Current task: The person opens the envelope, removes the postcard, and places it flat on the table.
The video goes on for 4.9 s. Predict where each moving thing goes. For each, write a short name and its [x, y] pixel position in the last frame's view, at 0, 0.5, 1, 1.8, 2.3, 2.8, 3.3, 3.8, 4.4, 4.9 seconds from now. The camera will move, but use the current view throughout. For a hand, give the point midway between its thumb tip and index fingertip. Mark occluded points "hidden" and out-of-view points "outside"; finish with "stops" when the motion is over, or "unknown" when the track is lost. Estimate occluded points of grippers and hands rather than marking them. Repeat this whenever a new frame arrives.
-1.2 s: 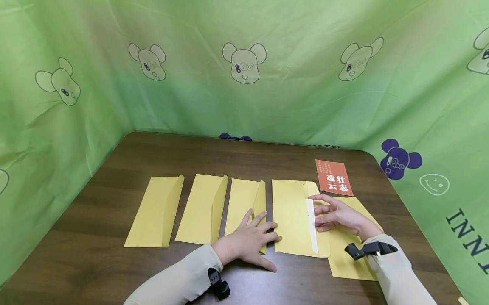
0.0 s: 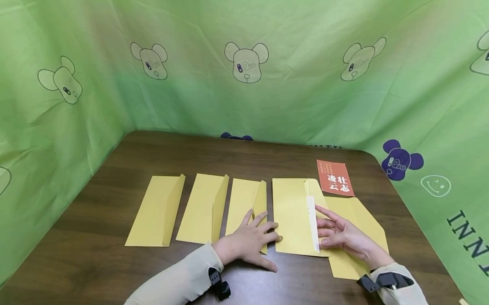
white "TIME WILL TELL" postcard: [313, 224] [313, 225] [313, 226] [314, 226] [315, 226] [317, 226] [320, 225] [322, 225] [328, 225] [332, 223]
right hand: [330, 224] [327, 225] [327, 226] [330, 227] [334, 227] [337, 227] [342, 227] [349, 229] [357, 230] [362, 229]

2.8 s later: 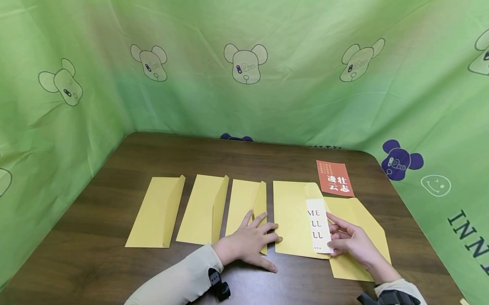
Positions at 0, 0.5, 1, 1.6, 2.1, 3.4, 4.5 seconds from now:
white "TIME WILL TELL" postcard: [317, 226] [320, 225] [323, 225] [328, 226] [332, 224] [331, 203] [313, 182]
right hand: [337, 227] [342, 227] [349, 229] [358, 230] [363, 230] [361, 207] [341, 186]

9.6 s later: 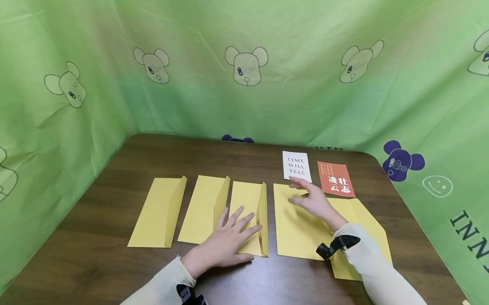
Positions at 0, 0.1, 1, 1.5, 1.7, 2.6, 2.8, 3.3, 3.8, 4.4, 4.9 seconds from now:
left hand: [272, 242] [267, 241] [250, 252] unknown
right hand: [303, 188] [300, 193] [277, 223] [263, 237] [262, 239] [278, 238] [280, 237] [284, 239] [286, 240] [284, 239] [284, 235]

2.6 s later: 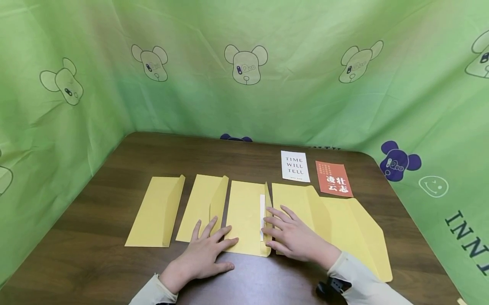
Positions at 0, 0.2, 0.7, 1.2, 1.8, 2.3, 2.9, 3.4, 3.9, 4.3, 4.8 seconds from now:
right hand: [277, 237] [279, 237] [283, 239] [284, 239] [283, 239] [282, 234] [276, 216] [277, 201] [279, 198] [280, 200] [280, 205]

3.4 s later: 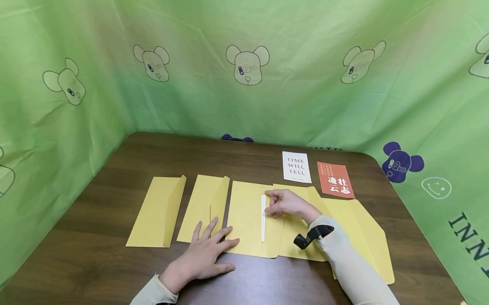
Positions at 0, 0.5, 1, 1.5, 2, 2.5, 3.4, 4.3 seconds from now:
right hand: [278, 202] [280, 199] [282, 201] [281, 206] [281, 208] [284, 207] [287, 209] [290, 210]

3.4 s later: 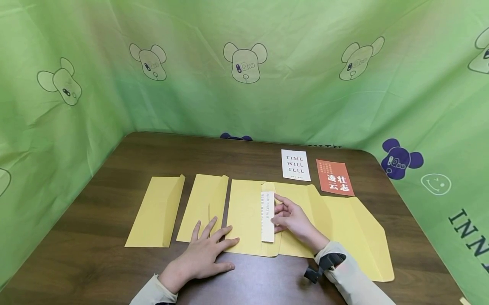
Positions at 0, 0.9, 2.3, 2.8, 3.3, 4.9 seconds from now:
white postcard with green stripe: [267, 217] [270, 217] [272, 218] [275, 217] [277, 217] [283, 212]
right hand: [286, 207] [290, 209] [297, 209] [300, 209] [303, 209] [313, 205]

